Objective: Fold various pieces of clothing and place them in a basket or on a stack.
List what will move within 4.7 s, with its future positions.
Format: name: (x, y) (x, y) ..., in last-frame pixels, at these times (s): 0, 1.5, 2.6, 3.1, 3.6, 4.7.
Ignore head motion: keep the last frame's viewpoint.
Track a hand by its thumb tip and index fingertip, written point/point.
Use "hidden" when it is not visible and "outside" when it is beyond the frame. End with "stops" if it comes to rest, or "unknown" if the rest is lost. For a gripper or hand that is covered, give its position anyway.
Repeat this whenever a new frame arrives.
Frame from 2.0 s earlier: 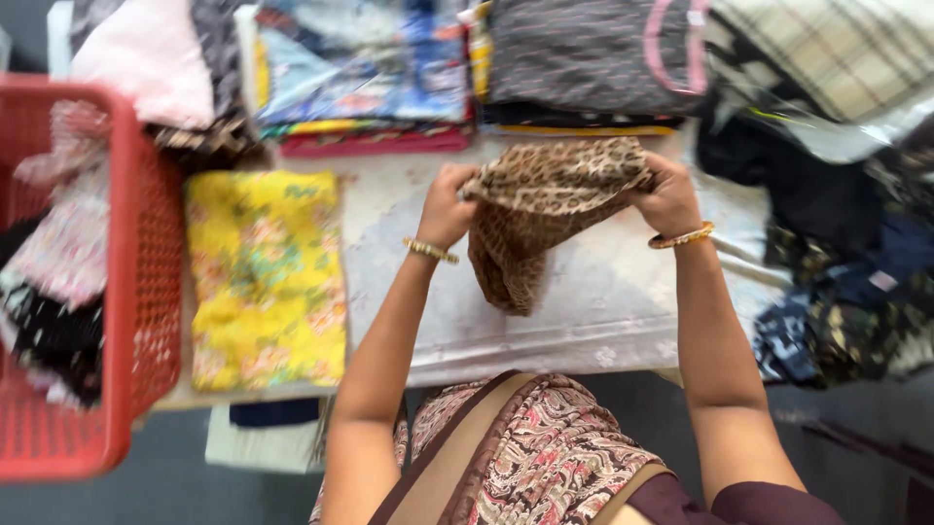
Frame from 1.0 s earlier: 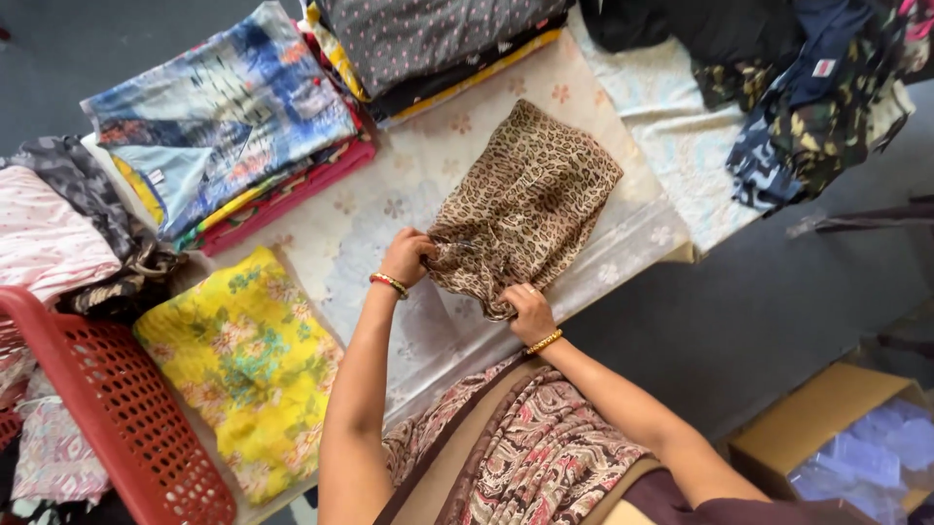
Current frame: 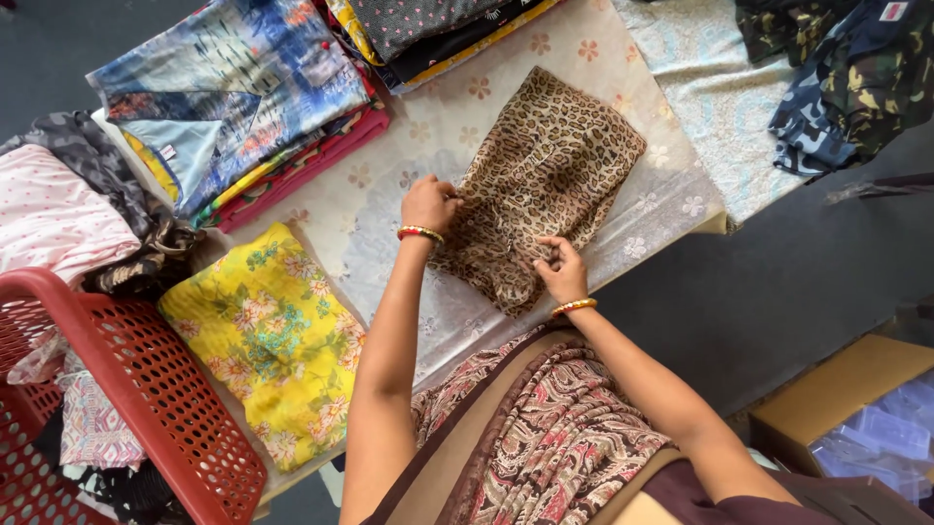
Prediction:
leopard print cloth: (537, 190) (533, 193) (527, 202) (520, 208) stops
left hand: (461, 202)/(452, 196) (456, 226)/(453, 217) (534, 305)/(532, 270) (507, 283)/(503, 275) (508, 294)/(505, 286) (504, 298)/(512, 290)
right hand: (534, 262)/(539, 240) (531, 270)/(530, 267) (583, 255)/(605, 244) (580, 222)/(578, 225) (536, 262)/(549, 267) (613, 209)/(614, 196)

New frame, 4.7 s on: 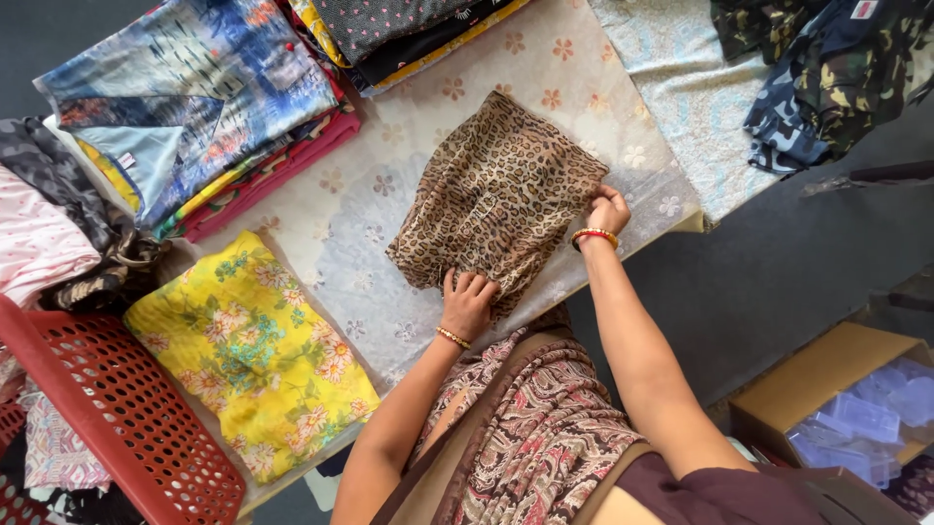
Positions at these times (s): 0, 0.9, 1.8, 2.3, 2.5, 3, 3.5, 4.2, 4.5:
leopard print cloth: (496, 201) (487, 199) (488, 202) (480, 191) (482, 191) (478, 193) (489, 182) (490, 180) (456, 186)
left hand: (487, 295)/(494, 286) (426, 204)/(409, 179) (408, 231)/(380, 216) (397, 238)/(377, 231) (399, 240)/(384, 239) (398, 244)/(381, 225) (443, 280)/(446, 242) (446, 264)/(438, 243) (419, 271)/(410, 251)
right hand: (595, 199)/(596, 186) (465, 151)/(422, 145) (466, 135)/(449, 120) (491, 291)/(469, 281) (490, 287)/(482, 290) (478, 302)/(473, 296) (455, 284)/(458, 275) (519, 135)/(540, 106) (456, 133)/(465, 114)

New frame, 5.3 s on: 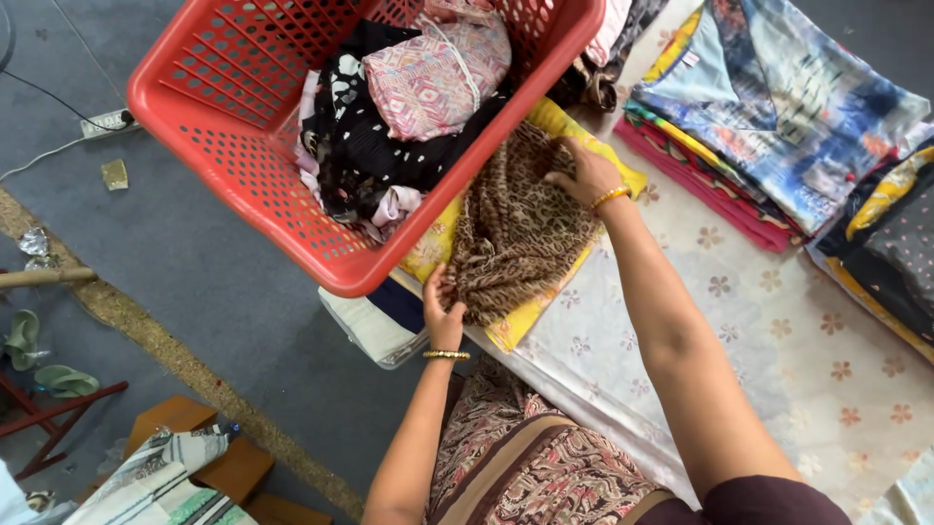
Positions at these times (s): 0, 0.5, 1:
leopard print cloth: (518, 226) (527, 224) (547, 206)
left hand: (462, 300)/(449, 265) (458, 267)/(440, 231) (509, 292)/(473, 252)
right hand: (546, 174)/(560, 137) (570, 162)/(568, 129) (501, 280)/(475, 245)

